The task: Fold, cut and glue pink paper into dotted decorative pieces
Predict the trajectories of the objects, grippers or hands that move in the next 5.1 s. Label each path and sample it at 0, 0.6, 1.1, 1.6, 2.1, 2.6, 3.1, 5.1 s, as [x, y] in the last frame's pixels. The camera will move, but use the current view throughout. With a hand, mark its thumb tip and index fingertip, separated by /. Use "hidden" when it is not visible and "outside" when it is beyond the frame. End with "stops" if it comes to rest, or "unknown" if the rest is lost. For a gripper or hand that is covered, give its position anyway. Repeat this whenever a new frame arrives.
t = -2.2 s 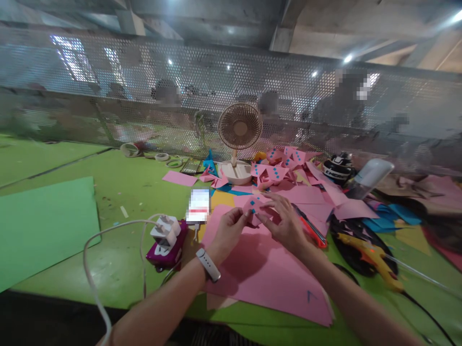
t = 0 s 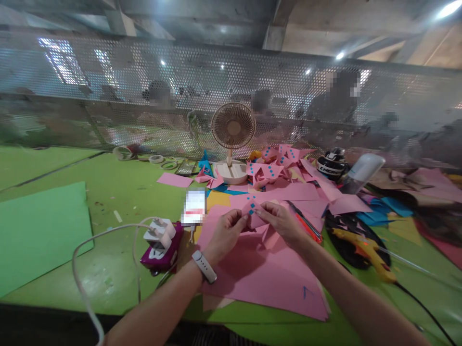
pink paper piece with blue dots: [253, 208] [252, 207] [251, 207] [252, 208] [251, 207] [246, 211] [248, 210] [239, 202]
yellow hot glue gun: [369, 250] [369, 250] [369, 250] [369, 250] [369, 250] [369, 250] [369, 250] [397, 240]
left hand: [251, 216]/[250, 223] [250, 215]/[249, 223] [249, 213]/[248, 223] [250, 214]/[249, 223] [250, 213]/[247, 226] [243, 210]/[241, 225] [238, 205]/[242, 220] [234, 208]/[233, 207]
right hand: [257, 210]/[256, 216] [255, 213]/[254, 215] [255, 214]/[255, 216] [256, 213]/[255, 216] [254, 213]/[253, 216] [254, 214]/[254, 218] [259, 210]/[257, 215] [382, 246]/[379, 238]

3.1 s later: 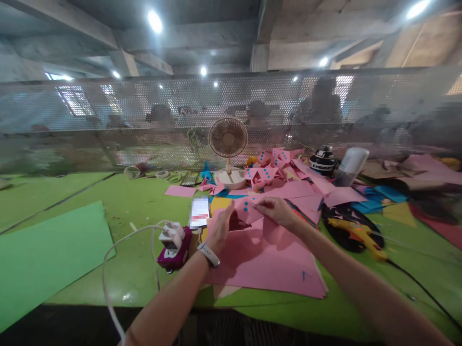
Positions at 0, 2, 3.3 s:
pink paper piece with blue dots: [246, 208] [238, 202] [242, 204]
yellow hot glue gun: [363, 235] [379, 220] [274, 215]
left hand: [237, 203]/[242, 217] [233, 207]/[233, 207] [238, 210]/[239, 211]
right hand: [255, 207]/[255, 212] [368, 228]/[366, 221] [272, 223]/[268, 225]

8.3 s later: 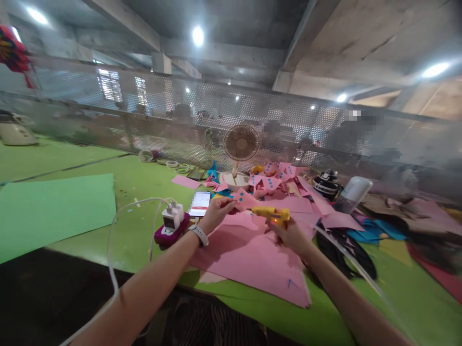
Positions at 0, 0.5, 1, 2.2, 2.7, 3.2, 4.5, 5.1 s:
pink paper piece with blue dots: [244, 200] [239, 193] [237, 192] [240, 197] [241, 198] [241, 199] [246, 206] [246, 208]
yellow hot glue gun: [274, 215] [348, 238] [348, 256] stops
small blue paper dot: hidden hidden hidden hidden hidden [267, 216] [250, 210] [250, 210]
left hand: [238, 202]/[239, 205] [232, 195]/[232, 194] [230, 194]/[229, 194] [232, 197]/[231, 197] [233, 198]/[231, 197] [233, 198]/[232, 198] [244, 210]/[242, 212] [246, 213]/[243, 214]
right hand: [267, 221]/[265, 225] [341, 235]/[340, 238] [350, 242]/[361, 251] [267, 215]/[267, 215] unknown

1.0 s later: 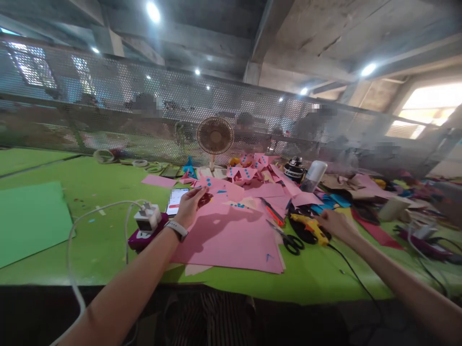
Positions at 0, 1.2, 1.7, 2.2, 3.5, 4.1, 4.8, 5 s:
pink paper piece with blue dots: [215, 186] [219, 192] [219, 192] [219, 193] [225, 199] [226, 201] [222, 197] [221, 198]
small blue paper dot: hidden hidden hidden [246, 206] [229, 202] [229, 202] hidden hidden
left hand: [207, 189]/[207, 189] [210, 193]/[209, 193] [211, 193]/[210, 193] [212, 194]/[210, 194] [223, 203]/[221, 206] [226, 206]/[223, 207] [219, 201]/[218, 202] [218, 200]/[218, 202]
right hand: [313, 217]/[321, 222] [246, 205]/[246, 205] unknown

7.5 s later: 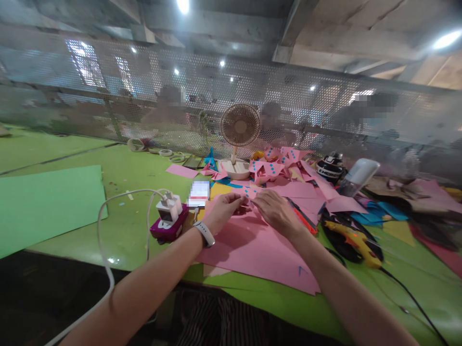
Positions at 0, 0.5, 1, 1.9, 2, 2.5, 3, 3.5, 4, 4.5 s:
right hand: [256, 206]/[252, 203] [257, 202]/[253, 201] [255, 203]/[251, 203] [253, 206]/[252, 207] [252, 207]/[251, 207] [263, 195]/[261, 186] [267, 190]/[265, 187] stops

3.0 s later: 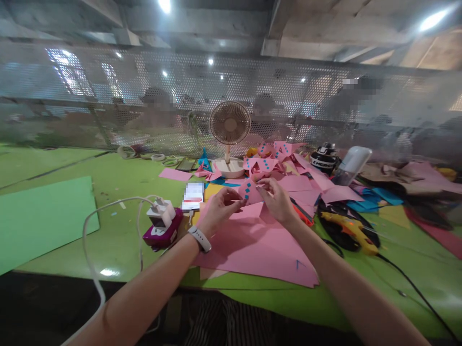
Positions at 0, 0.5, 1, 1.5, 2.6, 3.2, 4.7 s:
left hand: [247, 203]/[238, 198] [244, 199]/[243, 197] [242, 199]/[242, 197] [244, 200]/[243, 200] [245, 201]/[244, 202] [245, 201]/[242, 200] [241, 194]/[243, 199]
right hand: [259, 188]/[258, 185] [259, 187]/[256, 183] [258, 189]/[255, 183] [257, 190]/[255, 184] [257, 190]/[254, 188] [257, 189]/[254, 188] [252, 195]/[247, 195]

